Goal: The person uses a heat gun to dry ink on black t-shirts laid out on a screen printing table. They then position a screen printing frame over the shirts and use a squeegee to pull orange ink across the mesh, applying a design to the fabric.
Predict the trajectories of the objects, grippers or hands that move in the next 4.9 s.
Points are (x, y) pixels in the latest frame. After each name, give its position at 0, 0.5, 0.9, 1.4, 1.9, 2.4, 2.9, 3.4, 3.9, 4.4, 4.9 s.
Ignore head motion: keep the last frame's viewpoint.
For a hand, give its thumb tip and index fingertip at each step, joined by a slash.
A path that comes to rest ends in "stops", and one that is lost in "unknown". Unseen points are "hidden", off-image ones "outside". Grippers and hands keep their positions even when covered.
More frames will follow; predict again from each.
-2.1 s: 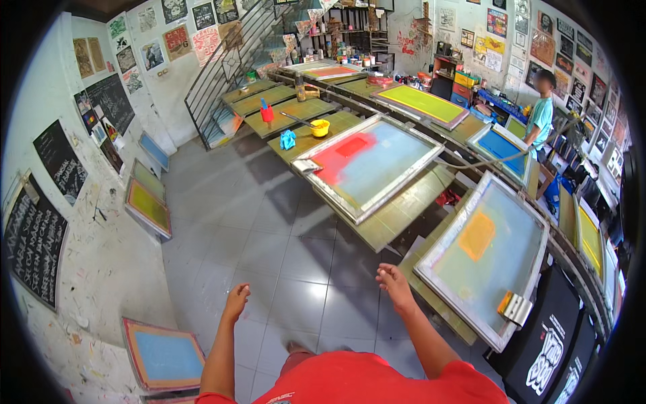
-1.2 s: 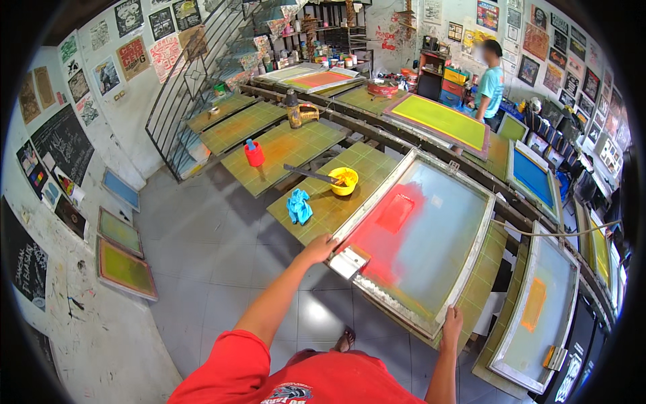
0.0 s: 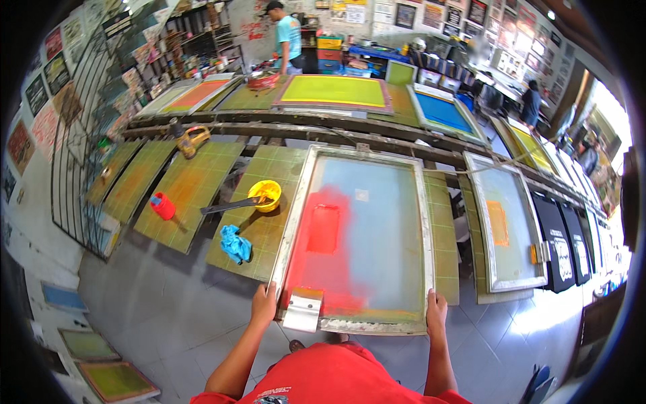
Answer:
screen printing frame with red ink: (357, 238) (363, 253) (373, 249) (353, 245) (345, 238) (196, 256) (111, 263) (101, 221) (120, 172) (137, 154) (143, 150)
left hand: (273, 283)/(271, 289) (271, 295)/(270, 300) (261, 292)/(266, 294) (276, 296)/(272, 297) (265, 306)/(262, 303) (146, 337)/(148, 329) (110, 334)/(117, 334) (95, 283)/(100, 289) (108, 207)/(112, 213) (124, 186)/(127, 194) (129, 185)/(132, 190)
right hand: (432, 292)/(429, 299) (430, 312)/(426, 315) (427, 310)/(429, 310) (431, 308)/(425, 310) (438, 301)/(437, 295) (338, 317)/(339, 308) (192, 278)/(198, 272) (158, 236)/(168, 235) (162, 204)/(170, 207) (169, 190)/(178, 193) (168, 190)/(175, 192)

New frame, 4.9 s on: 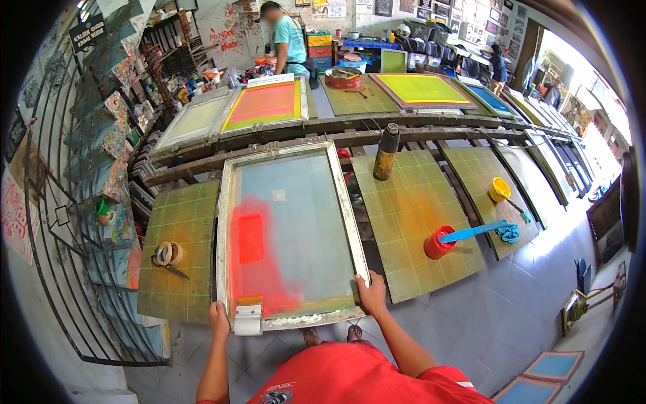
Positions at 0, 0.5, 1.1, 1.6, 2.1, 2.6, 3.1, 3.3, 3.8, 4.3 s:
screen printing frame with red ink: (289, 232) (491, 209) stops
yellow and black heat gun: (386, 153) (386, 153) (377, 151) (387, 133) (496, 51) (584, 106) (610, 189) (610, 197) (612, 208) (611, 222)
left hand: (217, 302)/(222, 306) (261, 261)/(246, 243) (372, 158)/(348, 141) (376, 134)/(364, 120) (492, 33)/(481, 27) (595, 94)/(585, 83) (611, 175)/(603, 173) (608, 193)/(599, 186) (609, 203)/(602, 200) (613, 223)/(606, 217)
right hand: (358, 277)/(366, 273) (371, 300)/(380, 287) (466, 347)/(468, 342) (459, 364)/(459, 363) (486, 360)/(485, 360) (549, 310)/(549, 307) (590, 215)/(599, 201) (589, 218)/(594, 206) (591, 229)/(595, 218) (590, 241)/(595, 231)

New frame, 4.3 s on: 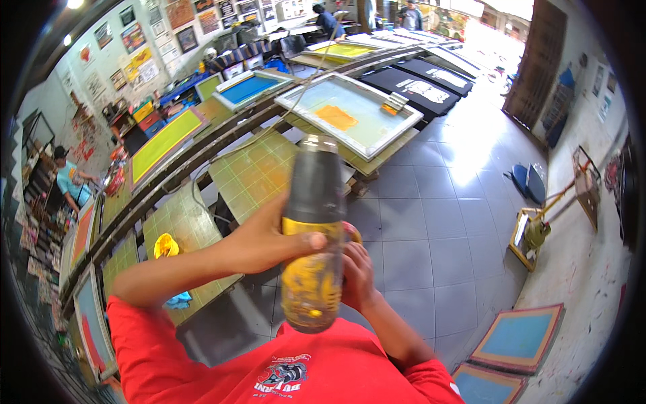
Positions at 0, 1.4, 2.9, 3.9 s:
yellow and black heat gun: (314, 240) (465, 245) (541, 214) (513, 128)
long off-white power cord: (298, 101) (299, 101) (474, 146) (471, 99)
left hand: (327, 237)/(328, 209) (244, 146)/(242, 146) (441, 187)/(443, 189) (484, 138)/(485, 133)
right hand: (322, 274)/(328, 250) (450, 256)/(457, 252) (534, 221)/(534, 220) (514, 137)/(514, 136)

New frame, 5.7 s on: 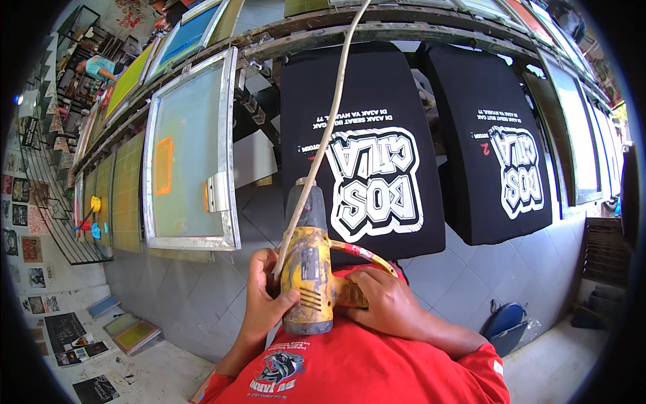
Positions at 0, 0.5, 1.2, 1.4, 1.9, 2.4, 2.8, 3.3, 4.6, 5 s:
yellow and black heat gun: (308, 263) (323, 219) (334, 151) (336, 153) (344, 215) (351, 202) (338, 174) (318, 218) (294, 247) (290, 236)
long off-white power cord: (324, 141) (311, 140) (232, 151) (235, 152) (255, 150) (295, 146) (291, 142) (267, 146) (264, 139) (260, 128)
left hand: (299, 291)/(280, 258) (246, 261)/(254, 253) (216, 256)/(224, 256) (220, 258)/(228, 258) (238, 261)/(243, 260) (245, 266)/(252, 267) (242, 264)/(248, 264) (249, 259)/(253, 267) (258, 256)/(267, 266) (253, 242)/(269, 250)
right hand: (347, 308)/(352, 278) (340, 263)/(358, 234) (346, 178)/(353, 184) (346, 183)/(352, 184) (347, 265)/(353, 244) (355, 250)/(360, 235) (349, 210)/(348, 200) (330, 268)/(339, 242) (323, 292)/(336, 261) (317, 278)/(332, 254)

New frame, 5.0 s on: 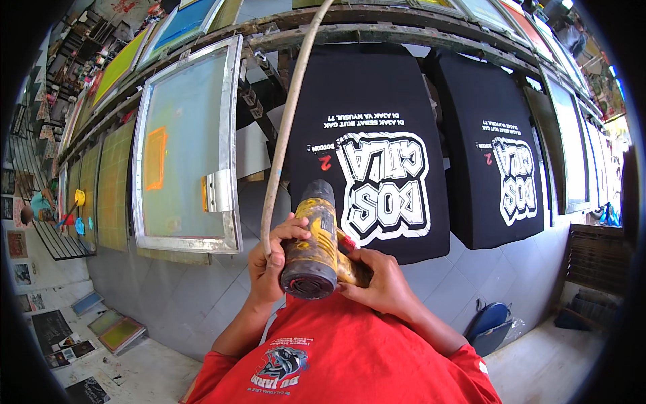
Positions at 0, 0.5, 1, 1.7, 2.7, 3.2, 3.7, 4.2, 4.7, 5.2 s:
yellow and black heat gun: (313, 244) (309, 216) (311, 197) (326, 186) (339, 154) (343, 149) (342, 153) (345, 153) (344, 158) (353, 147)
long off-white power cord: (286, 126) (270, 109) (257, 104) (248, 120) (232, 168) (229, 174) (229, 173) (236, 169) (242, 171) (253, 177)
left hand: (278, 253)/(291, 260) (265, 214)/(290, 218) (261, 200)/(288, 179) (258, 208)/(266, 228) (230, 242)/(247, 256) (232, 252)/(248, 266) (234, 254)/(250, 268) (240, 258)/(256, 264) (250, 266)/(263, 274) (277, 283)/(286, 294)
right hand: (340, 287)/(351, 261) (333, 261)/(343, 238) (338, 235)/(348, 219) (346, 217)/(353, 208) (363, 175)/(359, 180) (362, 174)/(360, 181) (365, 177)/(361, 181) (362, 181)/(360, 183) (365, 184)/(362, 189) (371, 178)/(366, 182)

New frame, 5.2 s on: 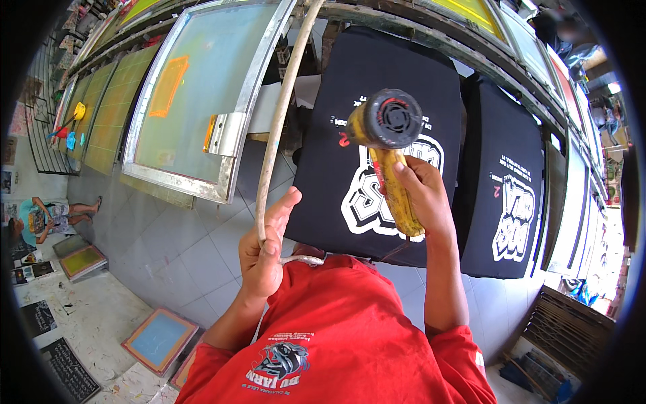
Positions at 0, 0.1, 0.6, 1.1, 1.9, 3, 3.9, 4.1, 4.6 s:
yellow and black heat gun: (386, 129) (375, 136) (389, 134) (370, 136) (553, 247) (536, 196) stops
long off-white power cord: (280, 121) (281, 123) (285, 123) (281, 119) (327, 123) (446, 146) (445, 151) (446, 157) (445, 162)
left hand: (272, 244)/(274, 259) (278, 250)/(278, 264) (281, 256)/(281, 270) (262, 250)/(264, 262) (316, 280)/(318, 283) (460, 278)/(446, 290) (457, 281)/(446, 291) stops
right hand: (396, 165)/(386, 169) (395, 169)/(386, 173) (400, 170)/(390, 178) (386, 171)/(379, 180) (557, 282)/(542, 271) (544, 216)/(532, 220) stops

